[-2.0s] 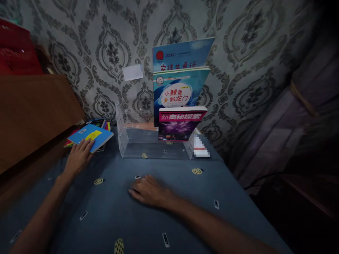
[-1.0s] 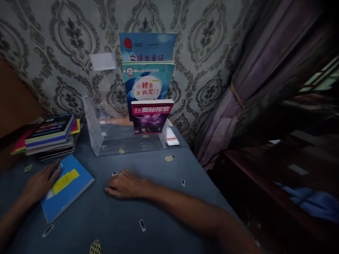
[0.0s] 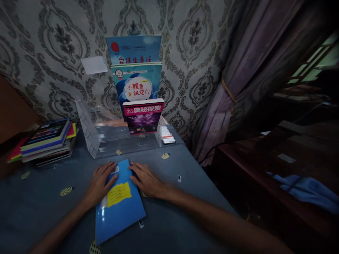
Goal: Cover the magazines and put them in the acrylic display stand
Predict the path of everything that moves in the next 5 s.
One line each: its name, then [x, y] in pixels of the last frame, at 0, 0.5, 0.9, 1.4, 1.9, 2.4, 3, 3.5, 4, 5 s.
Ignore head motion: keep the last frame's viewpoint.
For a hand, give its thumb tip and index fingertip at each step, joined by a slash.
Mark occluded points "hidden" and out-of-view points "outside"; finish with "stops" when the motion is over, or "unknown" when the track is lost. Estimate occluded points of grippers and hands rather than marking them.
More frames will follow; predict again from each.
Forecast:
blue and yellow paperback book: [119, 198] [147, 180] stops
left hand: [115, 175]/[117, 164] [141, 161]/[142, 153] [140, 160]/[142, 153] [136, 162]/[140, 157] [130, 165]/[133, 159] [130, 164]/[134, 158] [131, 165]/[136, 157] [132, 165]/[136, 157] [138, 165]/[140, 156] [146, 163]/[146, 155]
right hand: [130, 178]/[126, 170] [149, 162]/[145, 157] [147, 163]/[143, 156] [145, 164]/[141, 157] [133, 166]/[129, 157] [137, 164]/[135, 156] [143, 162]/[140, 155] [144, 162]/[140, 155] [145, 163]/[144, 154] [149, 164]/[147, 153]

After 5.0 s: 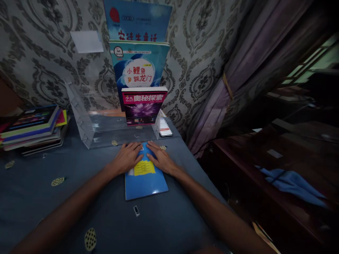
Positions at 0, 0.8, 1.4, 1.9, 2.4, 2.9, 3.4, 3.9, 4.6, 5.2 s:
left hand: [143, 155]/[144, 146] [147, 152]/[153, 145] [152, 154]/[154, 146] [151, 154]/[155, 149] [152, 158]/[157, 154] [153, 165]/[158, 159] [152, 162]/[157, 156] [152, 167]/[158, 160] [156, 175]/[162, 167] [158, 185]/[165, 175]
right hand: [146, 155]/[144, 145] [152, 158]/[148, 149] [154, 163]/[150, 153] [155, 169]/[151, 157] [157, 171]/[152, 160] [157, 182]/[153, 167] [156, 184]/[152, 163] [157, 189]/[153, 168] [161, 193]/[154, 175] [164, 198]/[156, 181]

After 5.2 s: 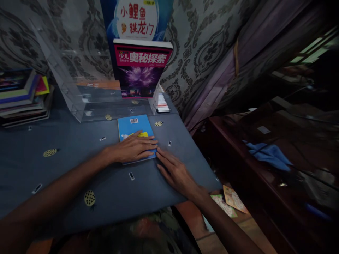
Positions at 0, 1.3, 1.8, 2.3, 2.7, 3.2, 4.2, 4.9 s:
left hand: [154, 155]/[161, 147] [151, 175]/[156, 158] [140, 179]/[142, 164] [130, 182]/[132, 168] [126, 182]/[131, 172] [127, 177]/[131, 167] [130, 165]/[128, 157] [127, 154]/[128, 146]
right hand: [159, 165]/[152, 152] [163, 166]/[154, 157] [162, 165]/[154, 157] [144, 173]/[131, 161] [127, 182]/[117, 164] [125, 169]/[116, 159] [122, 153]/[115, 146] [120, 143]/[114, 138]

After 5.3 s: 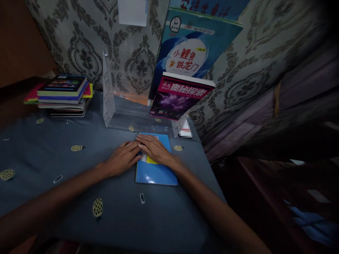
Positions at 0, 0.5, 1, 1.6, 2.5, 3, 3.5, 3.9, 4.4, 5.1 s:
blue and yellow paperback book: [155, 158] [156, 158] [155, 157] [153, 167] [152, 216] [164, 195] [170, 160] [155, 170] stops
left hand: [142, 157]/[144, 151] [142, 147]/[145, 141] [141, 147]/[145, 139] [141, 154]/[146, 146] [136, 188]/[150, 175] [130, 170]/[149, 170] unknown
right hand: [138, 146]/[133, 140] [141, 139]/[136, 133] [159, 144]/[154, 137] [158, 157]/[156, 145] [164, 250]/[158, 215] [197, 213]/[178, 190] [196, 149]/[177, 150] [165, 149]/[167, 151] [158, 154]/[154, 150] [137, 156]/[135, 144]

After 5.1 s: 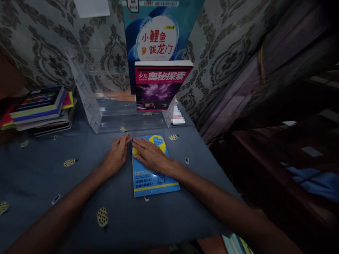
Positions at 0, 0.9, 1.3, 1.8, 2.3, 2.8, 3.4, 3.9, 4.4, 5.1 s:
left hand: [126, 146]/[131, 134] [150, 154]/[151, 140] [153, 151]/[155, 139] [157, 150]/[159, 139] [158, 150]/[159, 139] [160, 151]/[161, 140] [162, 158]/[167, 151] [164, 168]/[170, 161] [169, 176]/[175, 169] [173, 197]/[181, 185]
right hand: [133, 156]/[129, 145] [152, 148]/[147, 137] [156, 145]/[151, 135] [163, 137]/[155, 133] [162, 141]/[154, 135] [165, 153]/[157, 144] [170, 167]/[161, 158] [177, 184]/[167, 173] [177, 194]/[169, 180] [179, 194]/[174, 190]

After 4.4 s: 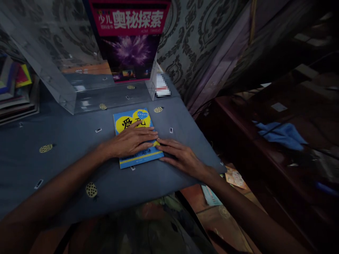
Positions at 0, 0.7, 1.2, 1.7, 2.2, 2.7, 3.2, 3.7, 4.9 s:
left hand: [153, 145]/[160, 138] [157, 161]/[165, 151] [159, 176]/[166, 159] [141, 182]/[146, 165] [120, 183]/[130, 168] [118, 164]/[124, 151] [119, 131]/[124, 119] unknown
right hand: [162, 159]/[154, 148] [163, 159]/[159, 156] [168, 155]/[162, 156] [166, 160]/[158, 158] [165, 160]/[157, 158] [146, 168]/[138, 164] [127, 160]/[118, 145] [136, 125]/[133, 112] [143, 113]/[137, 109]

